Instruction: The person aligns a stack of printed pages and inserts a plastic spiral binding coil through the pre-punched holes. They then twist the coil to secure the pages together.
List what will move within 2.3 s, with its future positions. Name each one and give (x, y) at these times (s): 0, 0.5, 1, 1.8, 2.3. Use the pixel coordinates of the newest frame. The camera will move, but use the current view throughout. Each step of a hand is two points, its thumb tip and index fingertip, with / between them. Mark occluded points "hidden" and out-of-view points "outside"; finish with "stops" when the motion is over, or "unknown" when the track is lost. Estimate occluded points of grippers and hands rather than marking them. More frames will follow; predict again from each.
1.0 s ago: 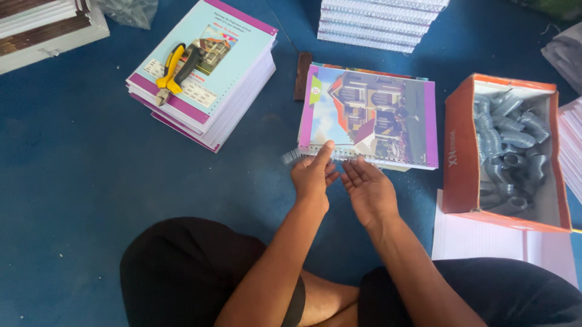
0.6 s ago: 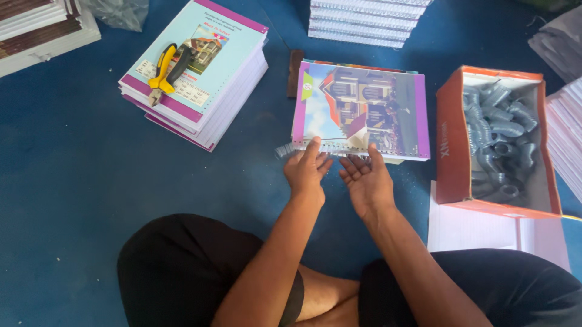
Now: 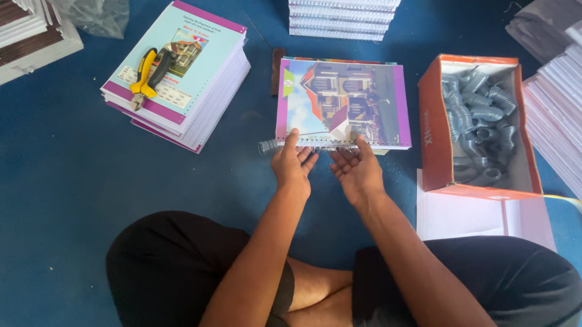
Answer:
left hand: (295, 131)/(299, 136) (301, 133)/(301, 140) (304, 135)/(304, 137) (321, 136)/(321, 141) (300, 133)/(301, 143)
right hand: (362, 136)/(346, 142) (360, 138)/(350, 139) (359, 135)/(350, 143) (344, 147)/(344, 139) (351, 143)/(343, 145)

